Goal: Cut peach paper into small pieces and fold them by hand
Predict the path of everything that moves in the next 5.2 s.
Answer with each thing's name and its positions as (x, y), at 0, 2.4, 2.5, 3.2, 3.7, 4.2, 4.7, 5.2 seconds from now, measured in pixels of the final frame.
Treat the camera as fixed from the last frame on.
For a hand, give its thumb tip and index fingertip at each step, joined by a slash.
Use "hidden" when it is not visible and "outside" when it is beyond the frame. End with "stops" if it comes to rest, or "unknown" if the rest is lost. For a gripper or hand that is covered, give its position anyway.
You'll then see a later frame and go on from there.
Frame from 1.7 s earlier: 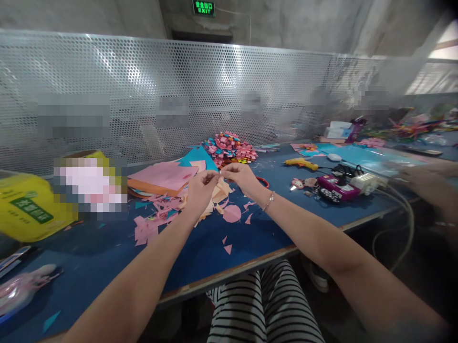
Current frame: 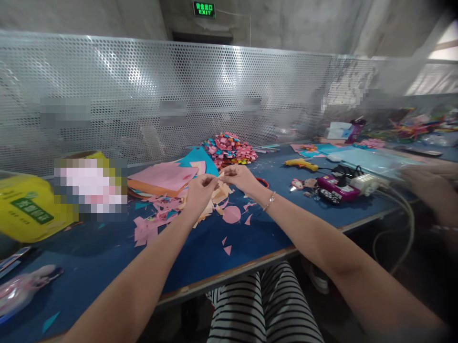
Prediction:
scissors with yellow and red handles: (262, 182) (230, 181) stops
small folded peach paper piece: (220, 177) (204, 173) (204, 173) (205, 173) (206, 174) (206, 173) (206, 173) (209, 175)
left hand: (219, 179)/(219, 183) (203, 171)/(200, 173) (203, 171)/(200, 173) (205, 170)/(204, 172) (206, 170)/(205, 173) (206, 170)/(204, 173) (205, 170)/(204, 172) (209, 174)/(207, 175)
right hand: (218, 180)/(220, 176) (225, 185)/(232, 186) stops

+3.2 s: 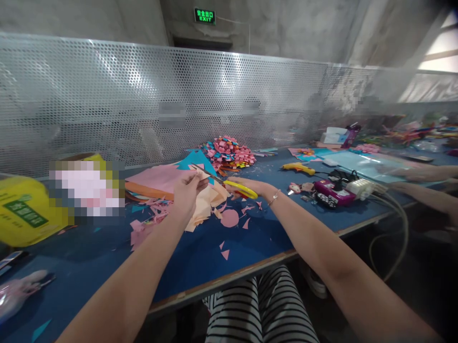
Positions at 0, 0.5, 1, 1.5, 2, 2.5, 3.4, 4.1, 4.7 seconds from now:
scissors with yellow and red handles: (228, 183) (227, 185) (226, 185) (226, 184) (228, 184) (230, 183) (233, 182) (258, 183) (258, 183)
small folded peach paper piece: (203, 176) (205, 177) (205, 177) (204, 177) (208, 179) (208, 180) (207, 181) (216, 182) (218, 181)
left hand: (204, 173)/(202, 176) (205, 174)/(203, 177) (204, 174)/(203, 177) (204, 174)/(202, 176) (207, 178)/(205, 179) (207, 177)/(206, 179) (211, 178)/(208, 180) (218, 187)/(213, 181) (220, 183)/(217, 185)

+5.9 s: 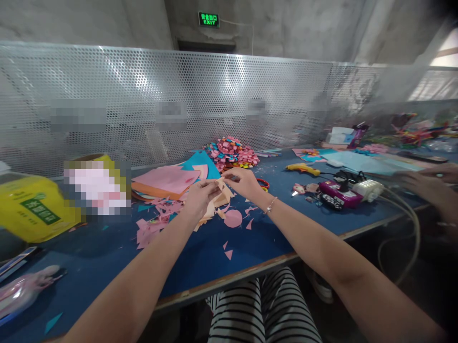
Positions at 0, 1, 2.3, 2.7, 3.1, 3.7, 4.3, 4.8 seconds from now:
right hand: (225, 180)/(221, 178) (225, 181)/(223, 180) (225, 180)/(221, 183) (227, 182)/(220, 187) (224, 179)/(221, 177) (223, 181)/(224, 185) stops

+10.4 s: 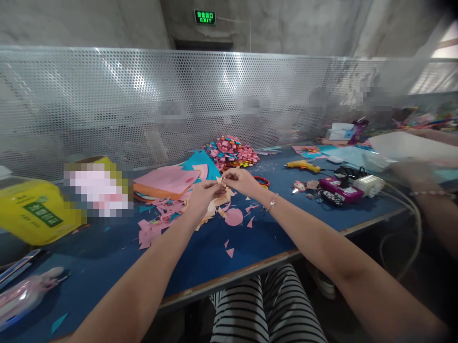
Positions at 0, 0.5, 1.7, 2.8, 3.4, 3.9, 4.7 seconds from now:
left hand: (225, 185)/(225, 188) (224, 180)/(223, 186) (220, 181)/(219, 182) (218, 182)/(216, 184) (220, 180)/(219, 182) (224, 181)/(221, 186) (225, 185)/(222, 190)

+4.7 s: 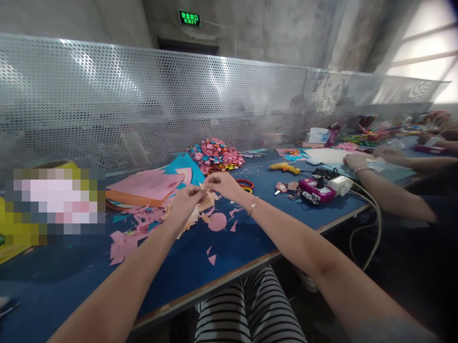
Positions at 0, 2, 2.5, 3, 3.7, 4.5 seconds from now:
scissors with yellow and red handles: (243, 185) (229, 185) (216, 185) (213, 189) (214, 189) hidden
small folded peach paper piece: (203, 187) (199, 188) (187, 179) stops
left hand: (208, 191)/(205, 196) (205, 188)/(200, 189) (194, 180)/(191, 184) stops
right hand: (203, 186)/(204, 187) (229, 189)/(236, 188) (212, 190)/(217, 191) (208, 198)/(214, 195) (208, 199)/(216, 194) unknown

